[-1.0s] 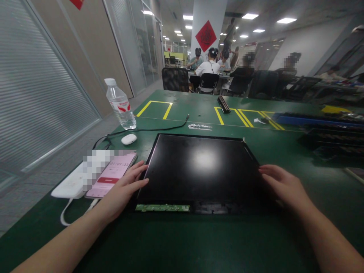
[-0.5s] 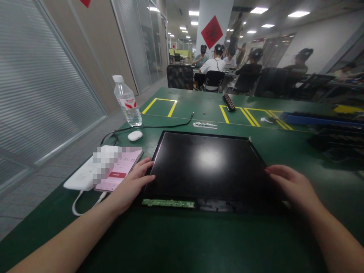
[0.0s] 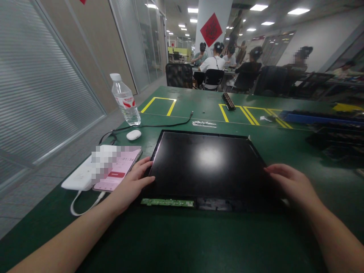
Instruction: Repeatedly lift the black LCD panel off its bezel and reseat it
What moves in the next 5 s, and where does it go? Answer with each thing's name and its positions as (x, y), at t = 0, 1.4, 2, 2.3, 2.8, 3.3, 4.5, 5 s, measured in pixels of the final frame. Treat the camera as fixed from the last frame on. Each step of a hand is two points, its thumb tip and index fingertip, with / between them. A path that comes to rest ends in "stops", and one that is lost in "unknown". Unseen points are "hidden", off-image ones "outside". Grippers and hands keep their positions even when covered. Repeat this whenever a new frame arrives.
left hand: (156, 175)/(159, 163) (156, 176)/(157, 161) (156, 192)/(161, 178) (155, 193)/(160, 180) (152, 192)/(162, 180) (150, 191)/(162, 181) (148, 180)/(154, 171) (148, 179)/(153, 166)
right hand: (269, 173)/(265, 171) (268, 173)/(266, 172) (263, 175)/(255, 166) (262, 175)/(254, 167) (262, 176)/(253, 165) (261, 176)/(253, 166) (269, 176)/(262, 171) (269, 175)/(261, 170)

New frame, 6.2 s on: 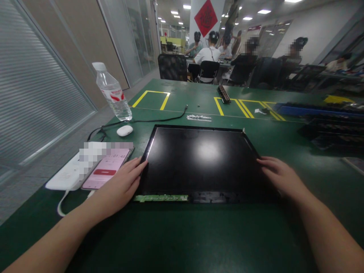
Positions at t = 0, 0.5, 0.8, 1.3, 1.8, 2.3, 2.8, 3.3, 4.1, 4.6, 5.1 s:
left hand: (141, 176)/(148, 162) (141, 176)/(147, 162) (140, 175)/(146, 160) (142, 171)/(148, 159) (143, 170)/(150, 159) (142, 170)/(135, 162) (146, 167)/(134, 162) (146, 165)/(146, 155) (143, 170)/(145, 152) (146, 171)/(146, 149) (141, 169)/(143, 147)
right hand: (261, 166)/(254, 163) (261, 166)/(255, 163) (261, 166)/(254, 163) (262, 167)/(255, 163) (262, 167)/(256, 163) (262, 167)/(256, 163) (263, 166)/(256, 164) (263, 166)/(257, 164) (262, 167)/(255, 164) (262, 166)/(256, 161) (263, 159)/(257, 158)

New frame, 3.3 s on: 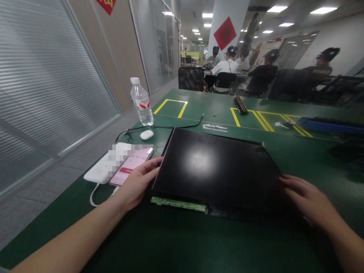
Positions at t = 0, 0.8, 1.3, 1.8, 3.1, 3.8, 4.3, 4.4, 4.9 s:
black LCD panel: (219, 165) (217, 164) (215, 165) (219, 164) (250, 167) (298, 171) (331, 173) (338, 174) hidden
left hand: (164, 169)/(165, 159) (165, 173)/(165, 156) (167, 175)/(166, 153) (163, 172)/(164, 151) (159, 174)/(163, 152) (170, 207)/(182, 181) (172, 200)/(176, 170) stops
right hand: (286, 185)/(278, 181) (285, 186)/(276, 181) (284, 185)/(276, 178) (285, 177)/(278, 175) (325, 186)/(320, 171) unknown

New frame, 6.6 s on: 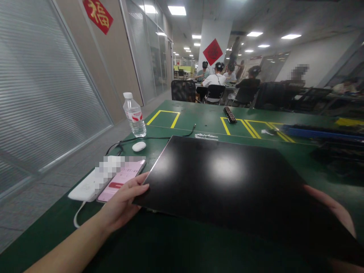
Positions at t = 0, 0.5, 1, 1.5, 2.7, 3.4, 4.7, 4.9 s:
black LCD panel: (227, 178) (206, 171) (206, 170) (205, 171) (206, 171) (210, 173) stops
left hand: (151, 185)/(160, 173) (145, 176)/(150, 161) (153, 177)/(152, 160) (155, 177)/(155, 163) (160, 185)/(161, 167) (164, 185)/(166, 170) (160, 186)/(159, 166) (159, 186)/(160, 167)

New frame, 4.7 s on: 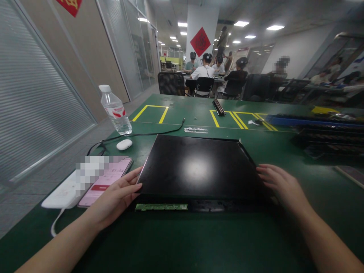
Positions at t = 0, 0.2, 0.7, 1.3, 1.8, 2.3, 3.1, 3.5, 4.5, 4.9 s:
left hand: (147, 184)/(147, 163) (147, 184)/(148, 164) (149, 186)/(150, 166) (149, 187)/(151, 167) (149, 188)/(152, 169) (148, 188)/(151, 170) (148, 187)/(149, 171) (149, 187)/(149, 169) stops
right hand: (264, 167)/(258, 168) (263, 168)/(257, 168) (258, 171)/(256, 171) (257, 172)/(256, 173) (257, 172)/(256, 173) (258, 173)/(256, 173) (257, 174)/(254, 173) (256, 177)/(253, 175) stops

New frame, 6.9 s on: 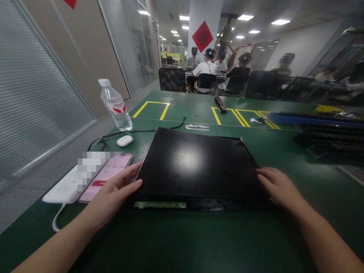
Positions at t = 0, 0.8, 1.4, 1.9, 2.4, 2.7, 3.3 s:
left hand: (144, 178)/(146, 162) (147, 184)/(149, 169) (145, 183)/(149, 171) (145, 183)/(149, 171) (146, 185)/(149, 168) (146, 193)/(150, 173) (146, 196)/(150, 178)
right hand: (257, 174)/(253, 173) (262, 179)/(253, 172) stops

